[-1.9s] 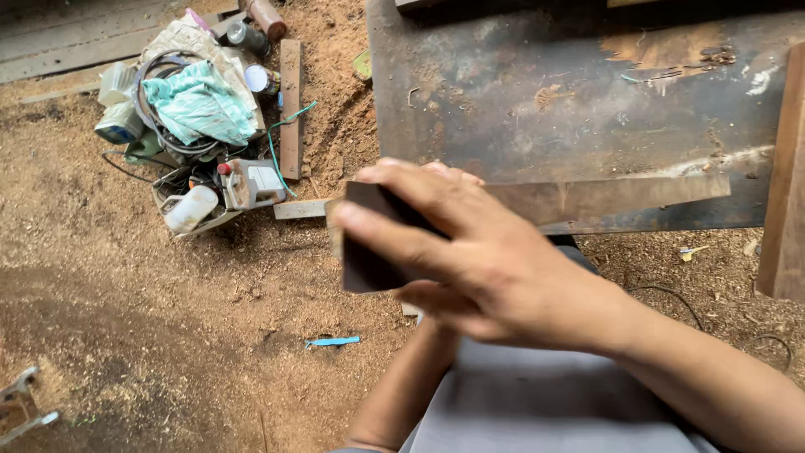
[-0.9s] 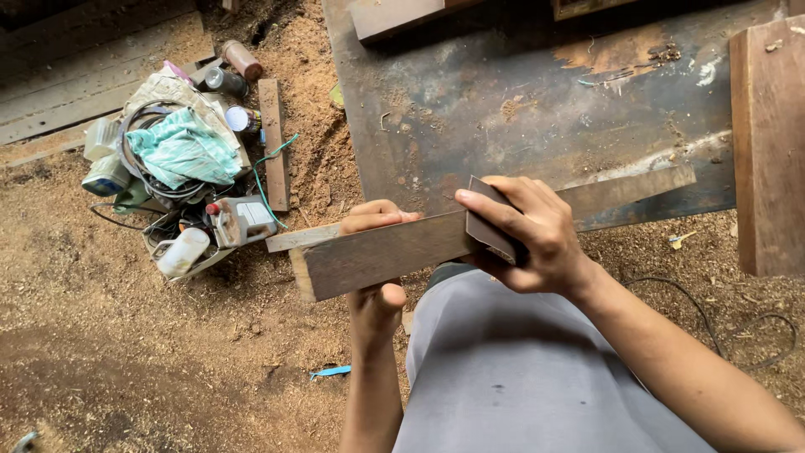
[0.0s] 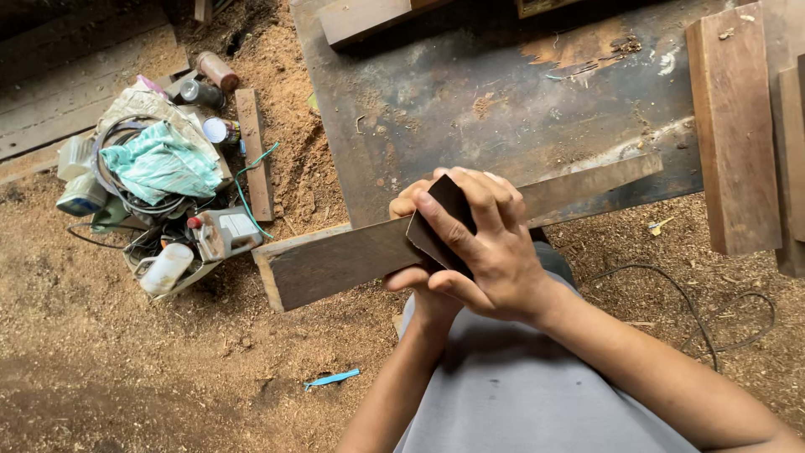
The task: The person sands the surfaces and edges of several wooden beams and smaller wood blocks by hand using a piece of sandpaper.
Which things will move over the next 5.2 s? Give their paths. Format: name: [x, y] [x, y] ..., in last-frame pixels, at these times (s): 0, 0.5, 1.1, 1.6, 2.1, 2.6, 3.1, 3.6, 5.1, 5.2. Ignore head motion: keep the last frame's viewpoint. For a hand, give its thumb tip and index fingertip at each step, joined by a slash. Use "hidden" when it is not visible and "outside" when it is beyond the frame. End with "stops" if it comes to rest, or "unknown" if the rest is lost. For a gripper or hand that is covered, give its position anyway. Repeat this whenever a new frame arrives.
long dark wooden beam: [400, 245] [415, 251] [447, 272] [450, 292] [456, 293] [467, 253] [468, 249] [480, 237] stops
dark folded sandpaper: [443, 226] [458, 227] [484, 244] [485, 256] [494, 253] [507, 216] [502, 229] [512, 206] [535, 212] [525, 211]
left hand: [441, 265]/[441, 205] [434, 270]/[442, 213] [435, 330]/[456, 232] [449, 359]/[455, 254] [445, 361]/[456, 257] [425, 324]/[440, 235] [450, 321]/[455, 224] [427, 305]/[445, 225] [457, 306]/[442, 226] [486, 288]/[442, 219]
right hand: [436, 283]/[424, 193] [455, 278]/[428, 201] [498, 290]/[469, 217] [492, 308]/[463, 233] [498, 294]/[475, 217] [503, 262]/[490, 184] [517, 271]/[486, 199] [513, 259]/[496, 177] [532, 250]/[494, 172] [530, 255]/[491, 174]

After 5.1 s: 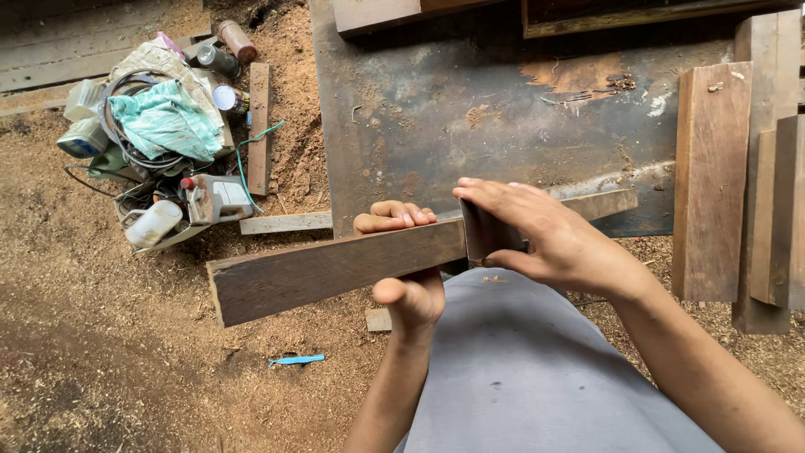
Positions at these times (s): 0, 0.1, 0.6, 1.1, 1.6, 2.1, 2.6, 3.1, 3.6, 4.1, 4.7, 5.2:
long dark wooden beam: [425, 247] [423, 243] [420, 238] [431, 233] [435, 233] [421, 246] [408, 230] [422, 223] [430, 241] [436, 262] [474, 260] [476, 230]
dark folded sandpaper: [491, 230] [480, 228] [492, 228] [499, 221] [493, 228] [518, 221] [472, 236] [485, 225] [510, 230] [510, 239] [540, 221] [568, 197]
left hand: [384, 304]/[396, 229] [412, 292]/[396, 221] [437, 240]/[396, 223] [425, 236]/[388, 219] [429, 239]/[389, 224] [456, 287]/[402, 217] [429, 259]/[385, 210] [427, 253]/[385, 212] [468, 306]/[404, 206] [519, 270]/[488, 195] [557, 284]/[494, 200] [553, 244]/[512, 192]
right hand: [484, 266]/[457, 186] [479, 271]/[453, 187] [493, 261]/[461, 188] [490, 260]/[462, 182] [495, 262]/[466, 192] [511, 269]/[487, 192] [474, 269]/[449, 191] [486, 253]/[459, 176] [497, 268]/[487, 197] [488, 264]/[504, 201] [525, 252]/[536, 195] [553, 254]/[554, 175]

